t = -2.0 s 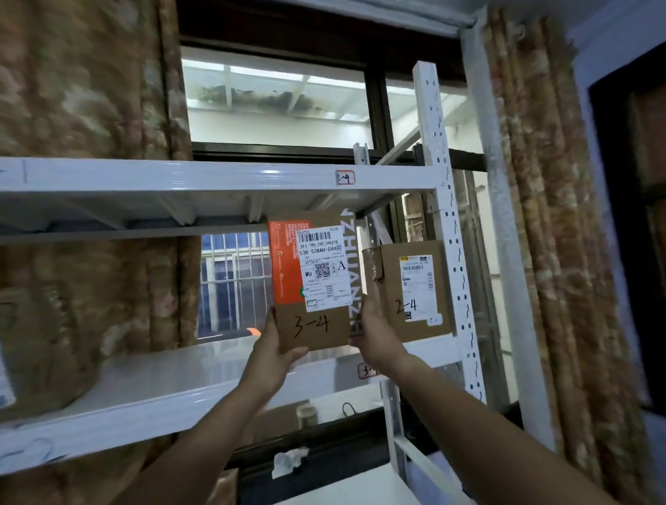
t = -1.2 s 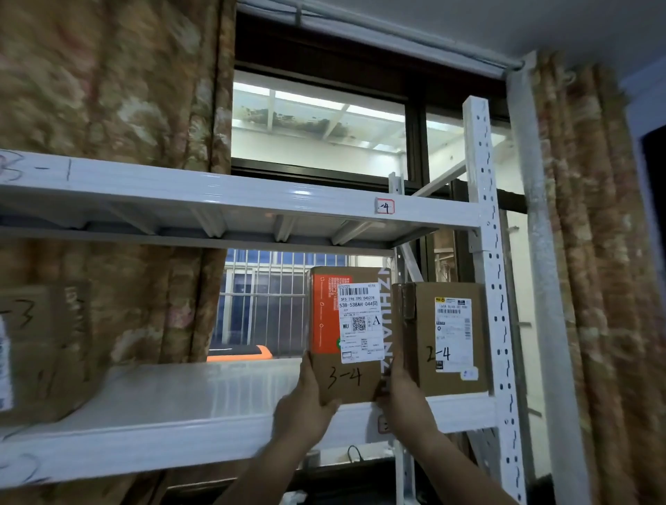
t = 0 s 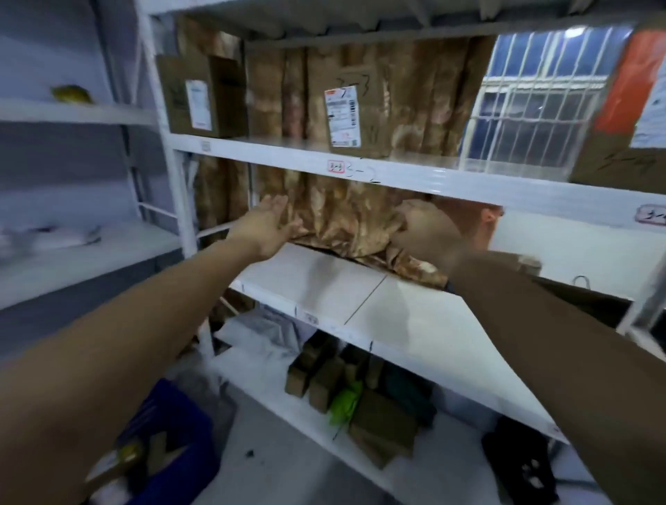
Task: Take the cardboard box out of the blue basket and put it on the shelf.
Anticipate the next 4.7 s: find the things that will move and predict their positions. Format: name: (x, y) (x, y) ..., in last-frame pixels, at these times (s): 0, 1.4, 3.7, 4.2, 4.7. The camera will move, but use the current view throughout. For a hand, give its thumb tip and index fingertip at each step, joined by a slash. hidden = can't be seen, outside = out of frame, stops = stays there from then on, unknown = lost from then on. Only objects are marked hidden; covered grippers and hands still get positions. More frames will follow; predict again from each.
tall taped cardboard box marked 4-4: hidden (54, 430) (45, 284) outside (96, 107)
left hand: (298, 220)/(282, 193) (18, 424)/(14, 424) (39, 310)/(40, 312) outside/(9, 163) (115, 169)/(124, 143)
right hand: (391, 228)/(396, 213) (132, 402)/(134, 402) (70, 303)/(85, 299) (31, 195)/(68, 172) (143, 175)/(169, 149)

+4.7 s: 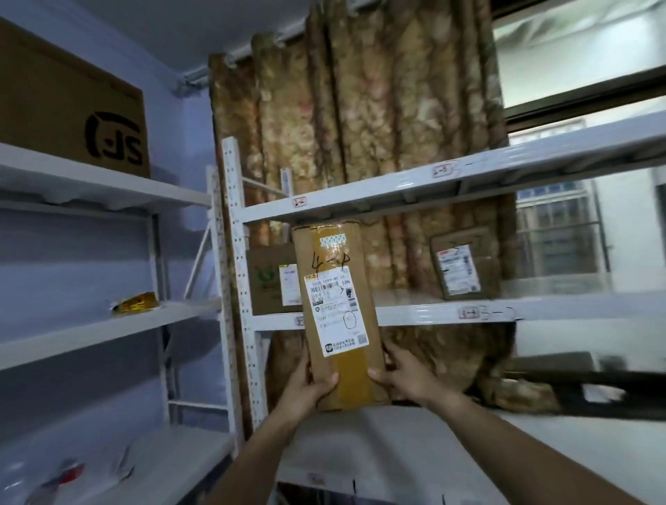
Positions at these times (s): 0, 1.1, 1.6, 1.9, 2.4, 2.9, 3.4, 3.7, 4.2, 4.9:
tall taped cardboard box marked 4-4: (339, 314) outside outside outside outside outside outside outside hidden hidden
left hand: (340, 374)/(327, 342) outside outside outside outside outside outside outside/(630, 436) outside outside
right hand: (365, 372)/(368, 337) outside outside outside outside outside outside outside outside/(480, 486) outside

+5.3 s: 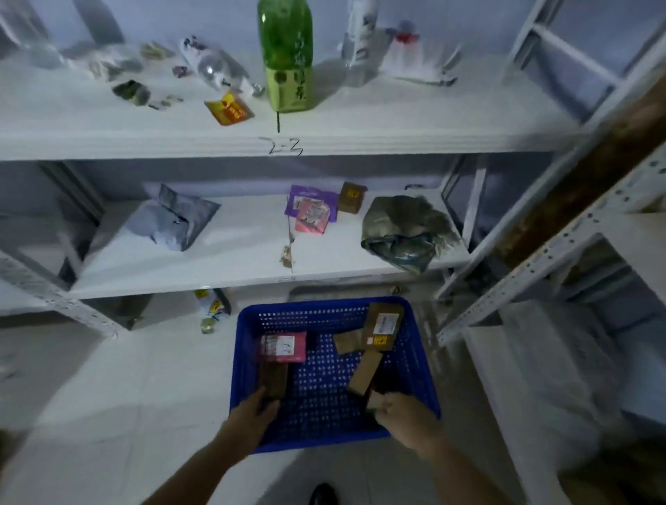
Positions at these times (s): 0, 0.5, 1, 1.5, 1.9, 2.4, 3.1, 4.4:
pink padded mailer: (282, 347) (282, 347) (282, 347) (312, 347) (344, 228) hidden hidden hidden
left hand: (275, 402)/(269, 386) (296, 368)/(296, 374) (287, 358)/(283, 356) (300, 359)/(305, 346) (318, 235)/(321, 207) unknown
right hand: (376, 413)/(383, 425) (321, 386)/(322, 383) (324, 386)/(324, 385) (325, 344)/(325, 347) (376, 237)/(375, 231) unknown

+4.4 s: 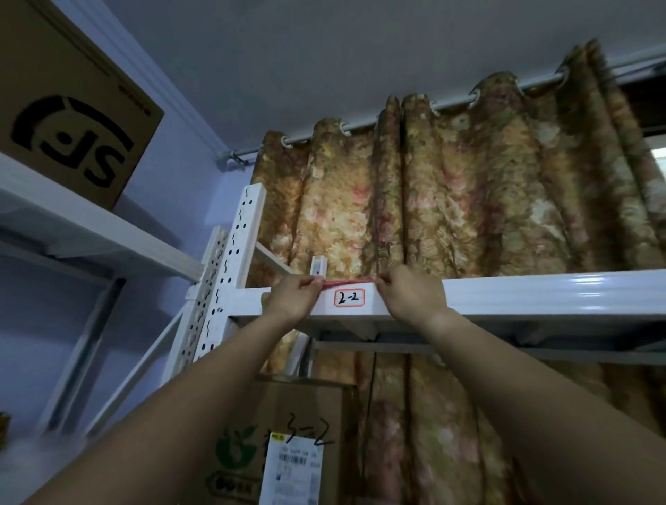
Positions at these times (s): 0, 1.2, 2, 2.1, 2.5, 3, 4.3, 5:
right hand: (377, 275)/(383, 284) outside unknown

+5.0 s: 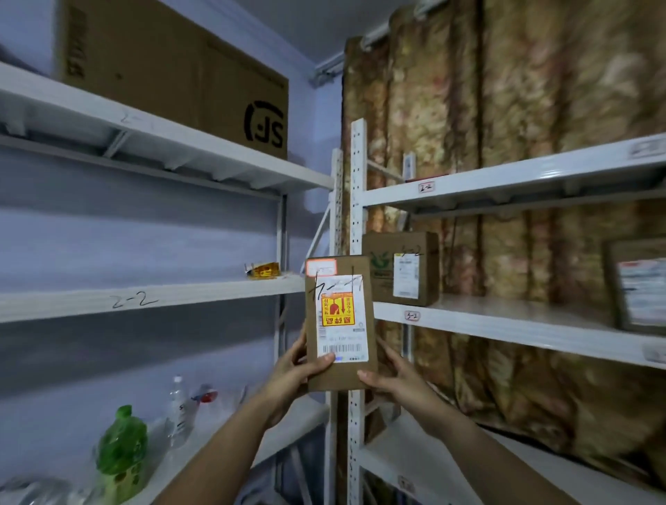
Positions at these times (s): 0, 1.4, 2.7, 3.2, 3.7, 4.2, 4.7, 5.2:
small cardboard box with fragile sticker marked 4-4: (340, 323) outside outside outside outside outside outside hidden
left hand: (335, 358)/(328, 334) outside outside outside outside outside outside (552, 436)/(494, 398)

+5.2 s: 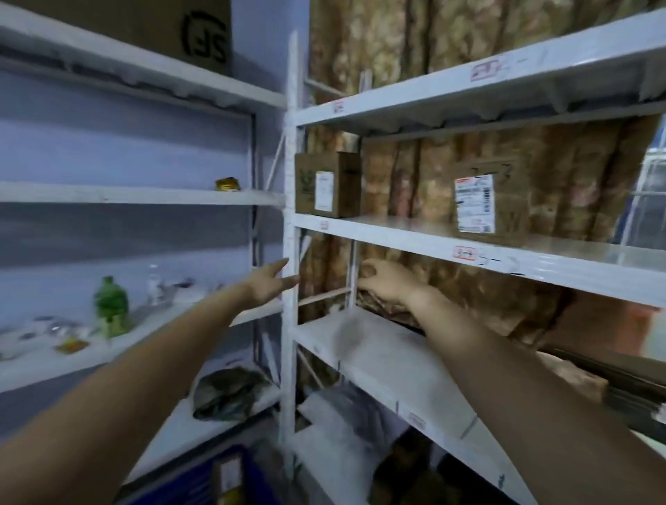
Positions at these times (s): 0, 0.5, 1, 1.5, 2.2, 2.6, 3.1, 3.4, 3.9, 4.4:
flat cardboard box with 12V4A label: (229, 479) (229, 479) (229, 479) (229, 479) (218, 484) (210, 450) (211, 325) (203, 271) (223, 199) (303, 176)
left hand: (298, 276)/(286, 260) (157, 354)/(144, 338) (179, 389)/(167, 381) (190, 478)/(182, 469) outside (192, 459)/(187, 463) (206, 345)/(205, 344) (185, 264)/(178, 257) (195, 214)/(197, 210) (280, 209)/(273, 189)
right hand: (354, 281)/(360, 266) (239, 353)/(254, 332) (222, 383)/(228, 380) (229, 466)/(230, 451) (220, 479)/(222, 470) (223, 424)/(224, 421) (216, 341)/(219, 332) (221, 273)/(224, 261) (252, 208)/(254, 202) (334, 181)/(348, 176)

